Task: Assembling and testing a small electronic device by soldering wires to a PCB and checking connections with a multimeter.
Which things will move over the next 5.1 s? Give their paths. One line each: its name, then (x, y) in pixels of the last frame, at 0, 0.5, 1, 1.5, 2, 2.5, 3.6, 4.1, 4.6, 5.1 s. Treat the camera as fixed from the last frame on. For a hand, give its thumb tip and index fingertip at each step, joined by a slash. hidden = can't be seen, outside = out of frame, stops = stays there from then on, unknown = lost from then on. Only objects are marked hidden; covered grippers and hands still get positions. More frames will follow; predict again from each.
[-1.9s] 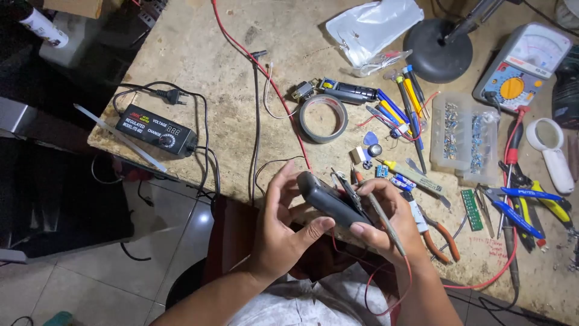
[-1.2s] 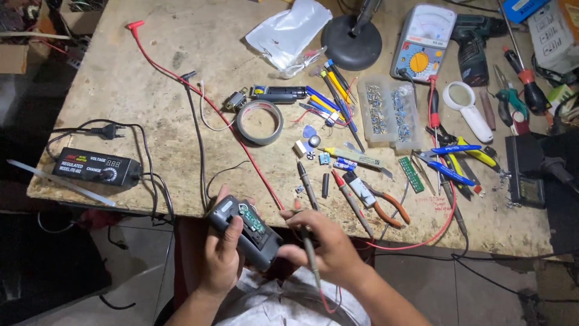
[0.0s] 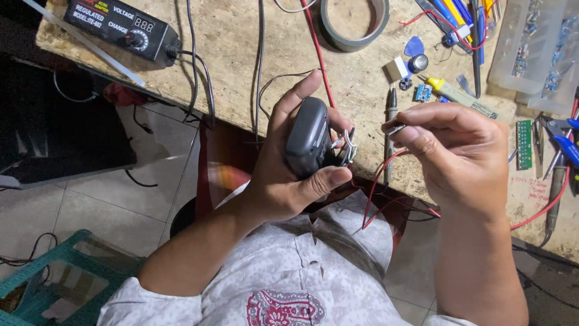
black multimeter with attached green circuit board: (312, 140) (311, 153) (314, 159) (323, 169) (325, 173) (316, 163) (311, 152) (314, 158) (321, 164) (303, 153)
tiny USB connector board: (395, 129) (354, 142) (350, 145) (355, 153) (357, 156) (371, 155) (365, 115) (365, 115) (365, 115) hidden
left hand: (345, 176)/(315, 79) (328, 171)/(328, 85) (322, 160)/(338, 91) (327, 161)/(350, 99) (329, 171)/(357, 108) (324, 184)/(350, 101) (351, 195)/(327, 95) (348, 192)/(327, 97) (345, 187)/(326, 112) (335, 171)/(305, 93)
right hand: (402, 134)/(407, 116) (364, 142)/(362, 131) (353, 155)/(359, 138) (362, 149)/(366, 144) (380, 165)/(369, 152) (378, 157)/(385, 147) (384, 133)/(380, 130) (365, 157)/(368, 154) (342, 139)/(349, 147) (338, 146)/(344, 142)

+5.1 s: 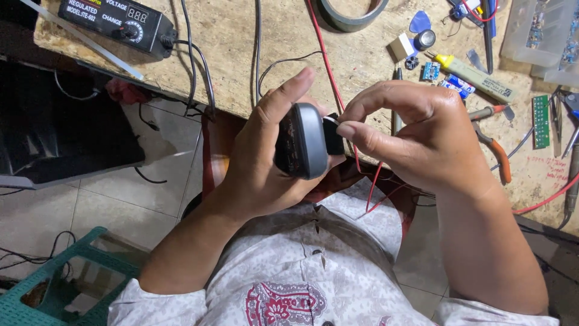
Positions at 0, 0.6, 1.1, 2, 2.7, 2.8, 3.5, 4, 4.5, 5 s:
black multimeter with attached green circuit board: (305, 140) (292, 134) (297, 141) (311, 102) (307, 86) (307, 85) (305, 86) stops
left hand: (339, 158)/(303, 76) (320, 171)/(306, 78) (301, 107)/(322, 102) (305, 138)/(338, 59) (312, 100)/(314, 63) (309, 100)/(314, 66) (310, 106)/(313, 68) (304, 101)/(309, 80) (304, 102)/(310, 79) (325, 107)/(317, 76)
right hand: (341, 131)/(347, 127) (353, 128)/(327, 123) (330, 125)/(328, 124) (377, 99)/(377, 92) (324, 112)/(324, 103) (328, 112)/(324, 102) (324, 105)/(333, 101) (332, 99)/(333, 93) (332, 105)/(333, 87) (327, 106)/(329, 102)

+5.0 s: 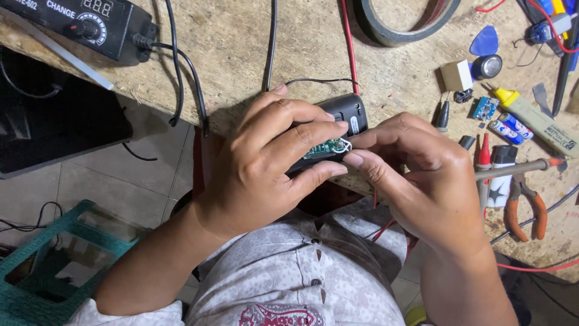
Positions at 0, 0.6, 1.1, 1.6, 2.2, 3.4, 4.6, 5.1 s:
left hand: (347, 160)/(344, 128) (347, 165)/(327, 145) (347, 155)/(325, 143) (344, 154)/(336, 133) (348, 155)/(336, 133) (331, 158)/(323, 114) (335, 168)/(327, 118) (335, 169)/(328, 117)
right hand: (349, 154)/(352, 149) (356, 155)/(350, 158) (359, 143)/(357, 138) (365, 150)/(356, 139) (352, 152)/(355, 138) (345, 145)/(356, 144) (343, 151)/(354, 156) (345, 149)/(353, 146)

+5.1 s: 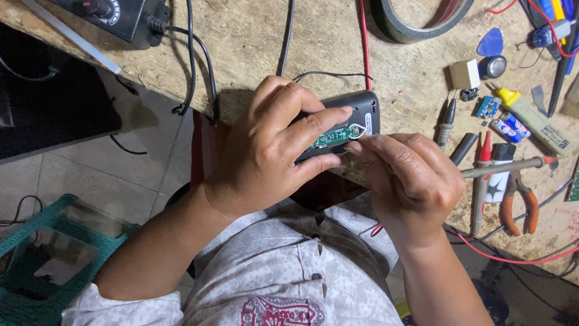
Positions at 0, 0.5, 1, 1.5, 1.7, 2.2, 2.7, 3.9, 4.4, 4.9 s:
black multimeter with attached green circuit board: (333, 129) (334, 129) (333, 131) (333, 130) (333, 129) (331, 127) (333, 125) (323, 103) stops
tiny USB connector board: hidden hidden hidden hidden hidden hidden hidden (316, 155) (284, 166) (253, 149)
left hand: (345, 162)/(345, 109) (348, 168)/(346, 111) (345, 166)/(347, 112) (347, 168)/(346, 111) (347, 169)/(346, 111) (345, 157)/(343, 108) (345, 158)/(345, 103) (288, 196)/(302, 150) (280, 172)/(290, 157) (246, 154)/(239, 148)
right hand: (357, 142)/(366, 138) (359, 154)/(385, 126) (355, 148)/(362, 125) (362, 145)/(369, 128) (360, 144)/(375, 138) (359, 136)/(369, 133) (362, 136)/(370, 134) (330, 152)/(326, 163) (334, 205)/(322, 200) (550, 175)/(552, 162)

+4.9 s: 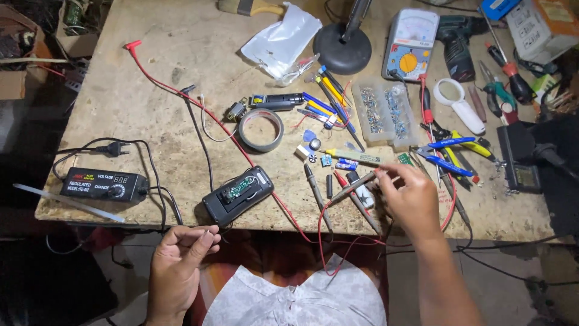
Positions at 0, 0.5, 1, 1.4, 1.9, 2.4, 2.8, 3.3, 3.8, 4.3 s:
tiny USB connector board: (212, 234) (193, 235) hidden hidden hidden hidden hidden hidden hidden hidden
translucent hot glue stick: (69, 203) (69, 203) (69, 203) (69, 203) (72, 198) (22, 183) (268, 177) (269, 187) stops
white lighter with black top: (360, 190) (360, 190) (360, 190) (381, 183) (409, 173) (389, 184) (303, 183) stops
left hand: (208, 238)/(203, 236) (187, 241)/(188, 232) (25, 226)/(44, 202) (41, 191)/(34, 192) (51, 181)/(45, 186) (4, 156)/outside (273, 187)/(263, 181) (275, 193)/(265, 192) (274, 196)/(266, 193) (275, 190)/(264, 190)
right hand: (381, 174)/(381, 167) (377, 189)/(373, 181) (378, 180)/(380, 181) (389, 180)/(406, 179) (420, 178)/(426, 172) (402, 188)/(390, 184) (315, 167)/(309, 203) (313, 169)/(311, 198) (314, 166)/(307, 197) (316, 163)/(306, 191)

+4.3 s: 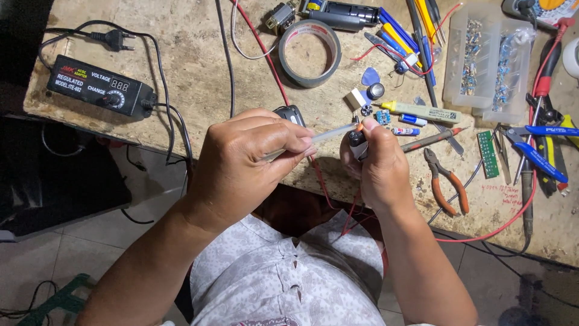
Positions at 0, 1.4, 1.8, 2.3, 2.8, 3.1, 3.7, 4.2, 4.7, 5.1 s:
translucent hot glue stick: (312, 140) (309, 142) (310, 143) (309, 143) (309, 145) (310, 146) (309, 145) (332, 130) (380, 155) (348, 167)
white lighter with black top: (358, 145) (354, 147) (355, 147) (355, 146) (355, 147) (355, 148) (354, 149) (337, 113) (334, 120) (334, 120)
left hand: (316, 150)/(304, 150) (314, 149)/(299, 149) (313, 153)/(300, 151) (313, 154)/(298, 150) (312, 150)/(299, 149) (315, 155)/(299, 151) (314, 155)/(299, 153) (325, 151)/(311, 139) (332, 152)/(328, 143) (315, 151)/(314, 134)
right hand: (373, 120)/(348, 152) (370, 120)/(349, 158) (370, 121)/(345, 157) (372, 120)/(347, 156) (372, 122)/(346, 156) (370, 120)/(347, 158) (370, 122)/(345, 160) (344, 130)/(358, 102) (408, 140)/(391, 132) (358, 151)/(349, 143)

